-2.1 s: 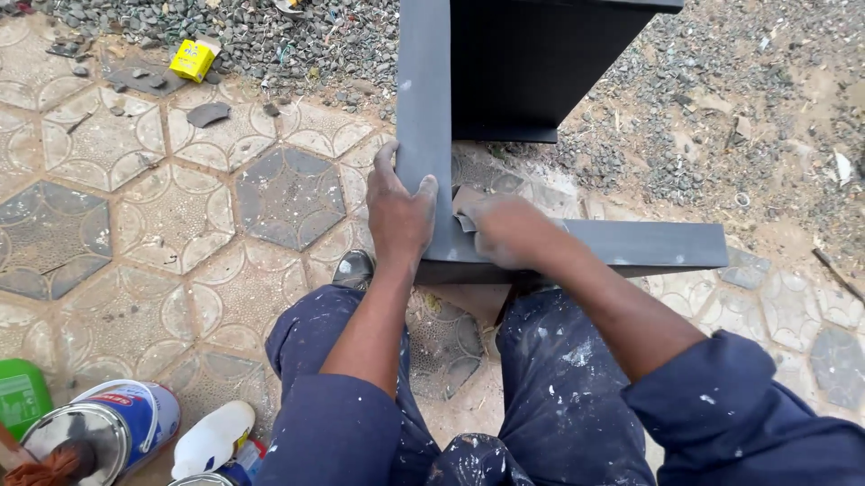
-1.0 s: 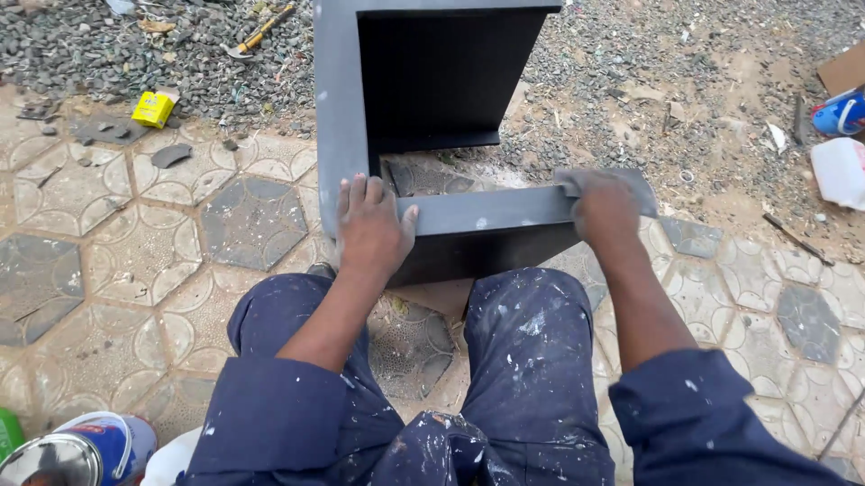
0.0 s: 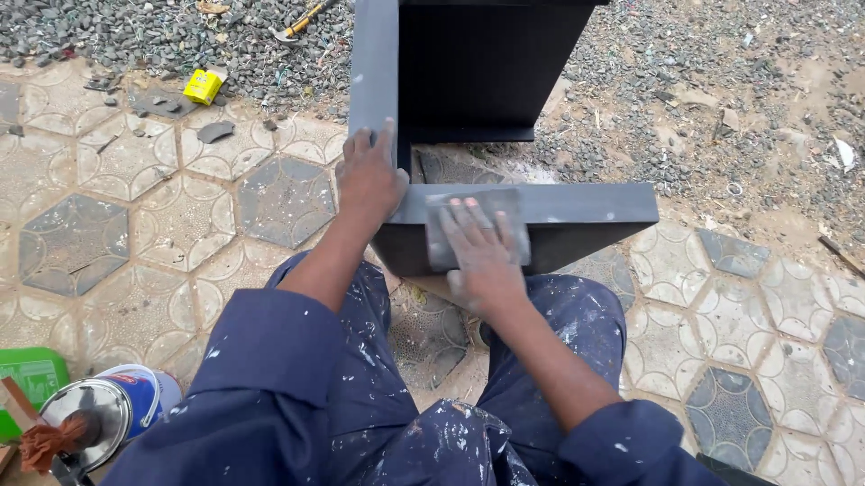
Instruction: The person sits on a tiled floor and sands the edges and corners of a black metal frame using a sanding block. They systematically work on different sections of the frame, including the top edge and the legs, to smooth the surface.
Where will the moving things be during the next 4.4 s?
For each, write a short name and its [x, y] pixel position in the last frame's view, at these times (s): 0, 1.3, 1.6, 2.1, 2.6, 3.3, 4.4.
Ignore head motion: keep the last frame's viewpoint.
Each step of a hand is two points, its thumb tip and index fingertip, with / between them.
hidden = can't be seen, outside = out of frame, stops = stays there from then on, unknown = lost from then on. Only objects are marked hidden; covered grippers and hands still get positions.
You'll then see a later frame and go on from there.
grey sandpaper pad: [477, 229] [421, 142] [419, 141] [411, 137] [470, 187] [498, 197] [447, 213]
left hand: [398, 172]/[387, 128] [386, 154]/[360, 120] [386, 151]/[359, 117] [379, 146]/[353, 111] [382, 144]/[361, 114] [378, 138]/[355, 113] [383, 135]/[359, 115]
right hand: [460, 274]/[445, 210] [420, 176]/[429, 192] [402, 173]/[420, 191] [407, 149]/[417, 149] [495, 180]/[489, 196] [500, 220]/[512, 221] [428, 191]/[449, 210]

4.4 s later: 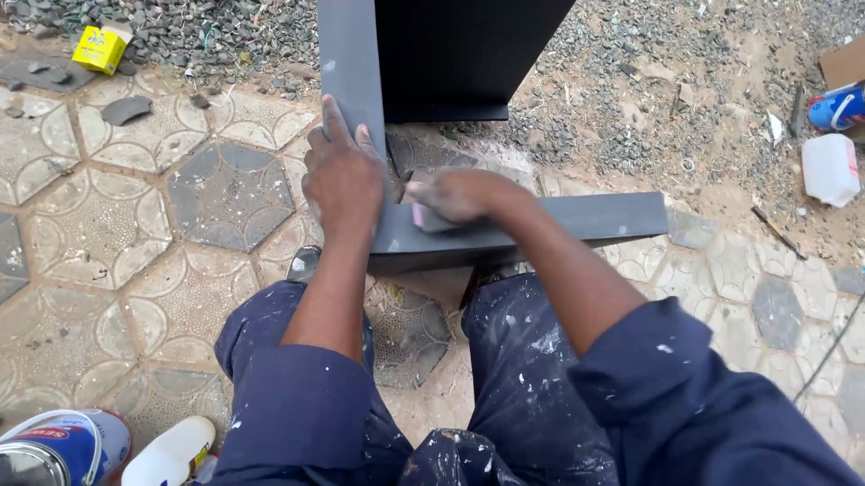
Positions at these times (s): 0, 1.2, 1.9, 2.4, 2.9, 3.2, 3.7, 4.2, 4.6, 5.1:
black U-shaped frame: [373, 115] [381, 137] [392, 106] [369, 109] [379, 91] [370, 95] [374, 95] [375, 96] [385, 106] [382, 109]
grey sandpaper pad: [435, 213] [679, 172] [593, 256] [526, 219] [574, 205] [597, 215] [560, 210] [561, 215] [562, 218] [550, 241]
left hand: [358, 129]/[325, 103] [474, 171]/[436, 190] [494, 210]/[485, 157] [385, 234]/[340, 178] [465, 222]/[441, 160] [474, 225]/[432, 177] [452, 223]/[440, 170] [450, 223]/[444, 162] [482, 206]/[449, 161] [483, 219]/[450, 165]
right hand: [414, 192]/[435, 208] [656, 166]/[692, 151] [629, 254]/[630, 245] [503, 249]/[502, 221] [543, 234]/[545, 174] [567, 237]/[566, 186] [534, 240]/[524, 190] [532, 245]/[527, 193] [529, 246]/[529, 196] [583, 240]/[579, 214]

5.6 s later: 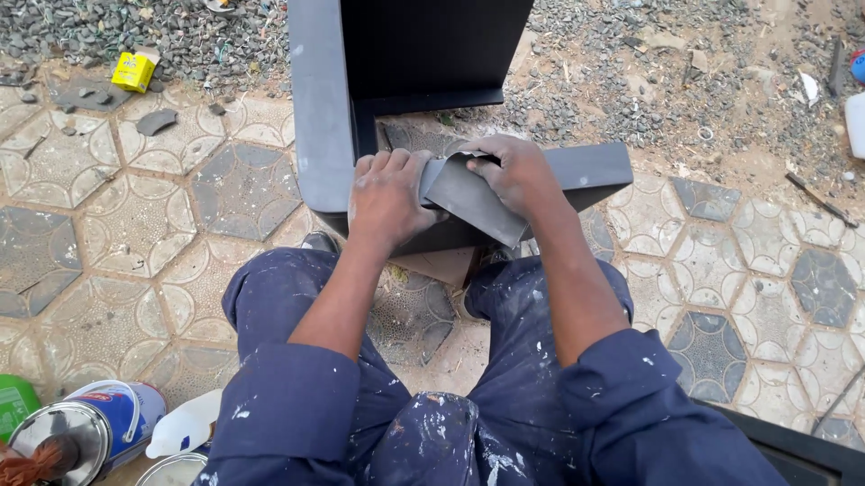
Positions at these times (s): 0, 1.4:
black U-shaped frame: [349, 105] [425, 112]
grey sandpaper pad: [473, 197] outside
left hand: [426, 215]/[425, 155] [359, 212]/[351, 254]
right hand: [469, 166]/[465, 151] outside/[410, 3]

